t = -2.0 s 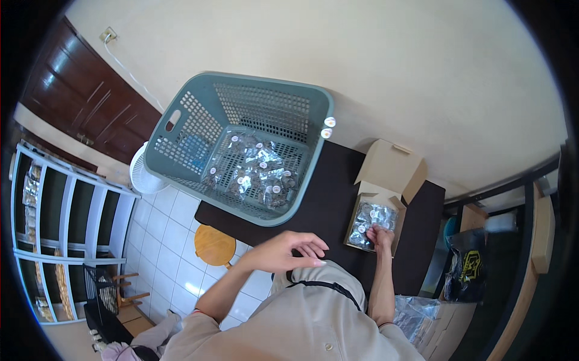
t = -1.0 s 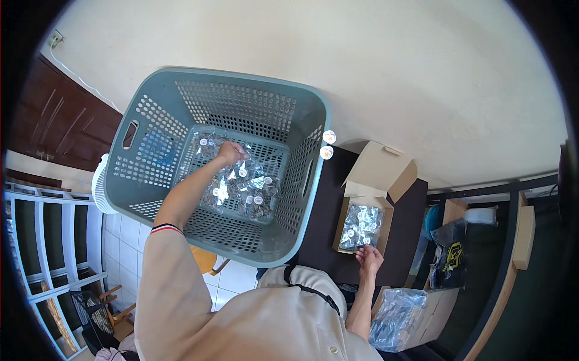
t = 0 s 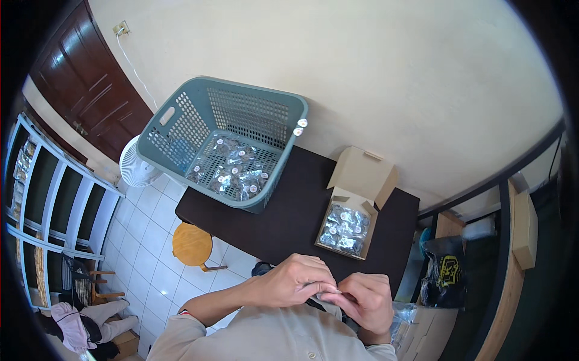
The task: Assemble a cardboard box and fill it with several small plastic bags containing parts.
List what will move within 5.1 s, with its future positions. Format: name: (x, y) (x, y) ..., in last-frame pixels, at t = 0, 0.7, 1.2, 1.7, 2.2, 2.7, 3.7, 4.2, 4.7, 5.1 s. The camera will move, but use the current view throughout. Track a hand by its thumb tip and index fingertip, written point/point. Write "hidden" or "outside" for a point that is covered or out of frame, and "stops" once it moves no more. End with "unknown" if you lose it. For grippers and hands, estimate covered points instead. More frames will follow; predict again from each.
small plastic bag of parts: (324, 294) (392, 306) (367, 279) (364, 224) (357, 233) stops
small plastic bag of parts: hidden hidden hidden hidden hidden hidden (247, 184) (269, 136) (321, 246) (312, 239)
left hand: (330, 290)/(330, 287) (350, 293)/(354, 295) (346, 267)/(352, 255) (272, 199)/(275, 194) (266, 196)/(269, 191) (267, 194)/(267, 192) (243, 180)/(243, 177) (246, 143)/(250, 130) (320, 242)/(325, 232) (314, 234)/(314, 231)
right hand: (326, 297)/(342, 292) (357, 319)/(376, 323) (354, 282)/(353, 282) (369, 235)/(366, 230) (355, 247)/(354, 245) (355, 247)/(351, 249) (355, 253)/(351, 261) (323, 206)/(331, 196) (325, 249)/(332, 241) (325, 244)/(329, 239)

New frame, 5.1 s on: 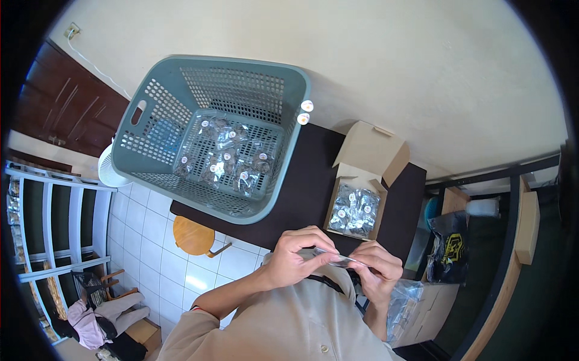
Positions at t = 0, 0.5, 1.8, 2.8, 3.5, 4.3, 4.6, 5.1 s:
small plastic bag of parts: (333, 258) (342, 255) (346, 270) (352, 270) (359, 247) (348, 261) (368, 231) (364, 224)
left hand: (335, 254)/(335, 251) (340, 254)/(342, 249) (327, 273)/(335, 272) (342, 263)/(345, 264) (355, 260)/(358, 245) (335, 277)/(351, 270) (326, 252)/(330, 241) (310, 246)/(311, 233)
right hand: (347, 263)/(352, 256) (356, 258)/(359, 254) (354, 286)/(369, 280) (358, 281)/(369, 273) (368, 255)/(367, 258) (359, 255)/(351, 261) (380, 236)/(373, 234) (354, 234)/(348, 236)

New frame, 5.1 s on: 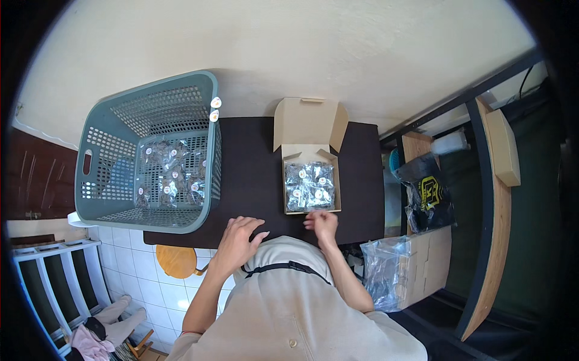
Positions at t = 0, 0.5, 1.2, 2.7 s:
brown cardboard box: (309, 161) (309, 161) (308, 161) (309, 182)
left hand: (264, 235)/(261, 223) (293, 225)/(293, 212) (288, 211)/(287, 209) (288, 176)/(285, 169)
right hand: (314, 210)/(309, 213) (314, 204)/(320, 193) (336, 192)/(336, 189) (334, 173)/(335, 175)

